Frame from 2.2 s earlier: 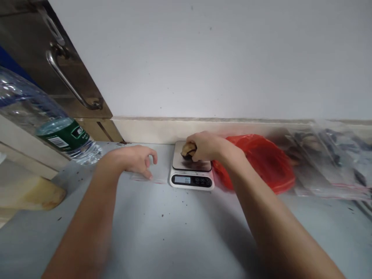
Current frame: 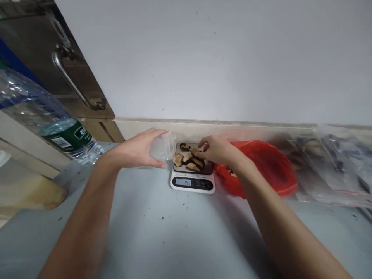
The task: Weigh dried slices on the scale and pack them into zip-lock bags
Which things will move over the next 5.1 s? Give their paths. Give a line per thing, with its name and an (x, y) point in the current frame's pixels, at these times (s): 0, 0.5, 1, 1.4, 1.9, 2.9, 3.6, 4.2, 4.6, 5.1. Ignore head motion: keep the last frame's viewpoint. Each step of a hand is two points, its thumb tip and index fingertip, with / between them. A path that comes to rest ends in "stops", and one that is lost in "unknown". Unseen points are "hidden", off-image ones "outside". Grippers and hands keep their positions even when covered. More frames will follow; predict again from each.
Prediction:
clear zip-lock bag: (162, 148) (165, 153) (164, 158) (163, 159) (164, 159) (162, 158) (171, 153) (154, 147) (160, 149) (168, 156)
handful of dried slices: (189, 158) (189, 158) (189, 158) (189, 158) (189, 158) (189, 158) (188, 156) (181, 156) (182, 154) (188, 155)
dried slice with dark rind: hidden (192, 172) (192, 172) (188, 220) hidden hidden hidden hidden hidden hidden
small dried slice: (196, 152) (205, 138) hidden hidden hidden hidden hidden hidden hidden hidden
left hand: (167, 165)/(166, 131) (169, 171)/(170, 139) (167, 176)/(169, 145) (164, 176)/(165, 145) (163, 177)/(165, 145) (164, 174)/(163, 144) (184, 177)/(180, 142) (166, 165)/(159, 139) (170, 169)/(166, 144) (177, 175)/(174, 149)
right hand: (196, 153)/(198, 150) (207, 141)/(208, 144) unknown

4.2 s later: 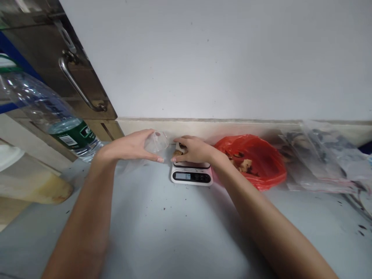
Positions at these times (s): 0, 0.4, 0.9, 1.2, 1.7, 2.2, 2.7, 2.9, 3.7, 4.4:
clear zip-lock bag: (155, 145) (160, 147) (168, 153) (170, 150) (165, 145) (162, 155) (159, 149) (162, 150) (195, 156) (195, 153)
handful of dried slices: (180, 151) (181, 149) (186, 150) (184, 147) hidden hidden hidden (164, 155) (196, 168) (195, 161)
left hand: (167, 159)/(159, 137) (170, 163)/(166, 141) (176, 168)/(174, 146) (181, 168)/(178, 144) (179, 159)/(175, 136) (163, 165)/(166, 146) (167, 161)/(168, 141) (174, 146)/(175, 123) (191, 131)/(189, 136) (189, 133)/(182, 139)
right hand: (172, 161)/(171, 142) (187, 153)/(182, 155) (196, 151)/(185, 153) (186, 146)/(179, 144) (189, 143)/(184, 138) (192, 154)/(185, 155) (188, 145)/(177, 141) (180, 143)/(182, 142) (189, 133)/(195, 140) (192, 135)/(206, 141)

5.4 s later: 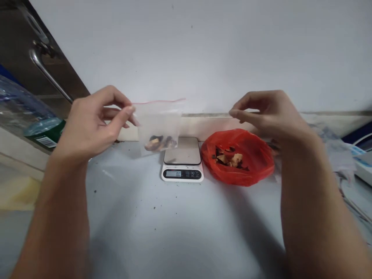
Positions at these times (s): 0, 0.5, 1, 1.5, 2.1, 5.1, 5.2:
clear zip-lock bag: (159, 126) (193, 142) (321, 134) (333, 129) (317, 135) stops
handful of dried slices: (160, 143) (182, 153) hidden hidden hidden hidden hidden
left hand: (136, 107)/(130, 113) (200, 116)/(209, 121) (234, 143)/(237, 151) (245, 148)/(241, 162) (174, 153)/(168, 157) (211, 148)/(212, 148) (221, 153)/(221, 154)
right hand: (227, 113)/(234, 119) (196, 137)/(194, 141) (329, 125)/(303, 110) (333, 120)/(311, 121) (198, 150)/(199, 155) unknown

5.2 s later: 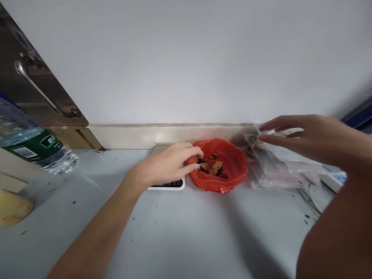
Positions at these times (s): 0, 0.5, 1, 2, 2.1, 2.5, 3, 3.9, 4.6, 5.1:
clear zip-lock bag: (282, 147) (282, 143) (257, 144) (186, 147) (187, 147) (188, 153) (184, 158) (197, 135) (217, 148) (223, 138)
handful of dried slices: hidden (279, 130) (244, 135) (169, 144) (169, 145) hidden hidden (179, 135) (198, 143) (210, 167)
left hand: (197, 163)/(199, 164) (208, 174)/(208, 176) (208, 163)/(210, 162) (173, 128)/(164, 132) (169, 130)/(161, 131) (199, 160)/(189, 163) (184, 158)/(178, 167) (173, 128)/(172, 119) (203, 130)/(197, 129) (199, 122)/(197, 118)
right hand: (258, 137)/(260, 137) (265, 136)/(272, 132) unknown

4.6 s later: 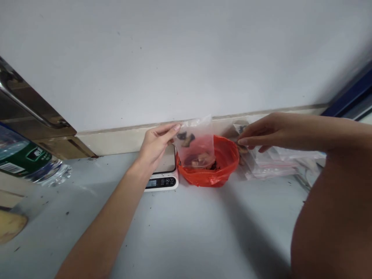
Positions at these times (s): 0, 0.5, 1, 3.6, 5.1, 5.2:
clear zip-lock bag: (196, 143) (200, 131) (151, 129) (85, 180) stops
clear zip-lock bag: hidden hidden hidden (292, 132) (175, 154) (175, 154)
handful of dried slices: (186, 139) (200, 163) (200, 163) hidden hidden hidden
left hand: (185, 126)/(181, 125) (179, 118)/(177, 115) (140, 116)/(137, 123) (219, 161)/(226, 156) (180, 153)/(182, 164) (180, 153)/(181, 164)
right hand: (237, 142)/(243, 154) (216, 138)/(224, 143) (174, 140)/(184, 137) (288, 112)/(292, 109) (171, 156)/(185, 155) (170, 156)/(183, 156)

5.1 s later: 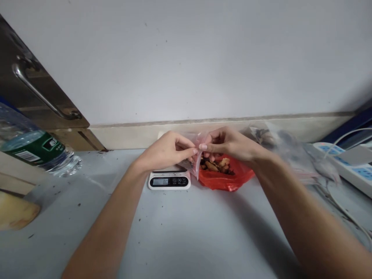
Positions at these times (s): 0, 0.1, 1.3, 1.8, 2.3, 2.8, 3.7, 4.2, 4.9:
clear zip-lock bag: (195, 153) (195, 153) (205, 130) (243, 135) (216, 126) (123, 142) (127, 173) (114, 176) (114, 176)
portion of dried slices: hidden hidden (190, 139) (221, 165) stops
left hand: (200, 152)/(201, 164) (200, 153)/(200, 164) (190, 122)/(187, 125) (242, 122)/(229, 124) (195, 115)/(189, 107) (121, 141)/(118, 148) (127, 171)/(137, 160) (192, 152)/(200, 143) (228, 158)/(230, 168)
right hand: (193, 155)/(204, 155) (193, 155)/(202, 156) (237, 147)/(248, 158) (241, 152)/(235, 145) (232, 127)/(239, 128) (149, 136)/(150, 139) (127, 199)/(124, 201) (225, 133)/(215, 135) (299, 142)/(287, 139)

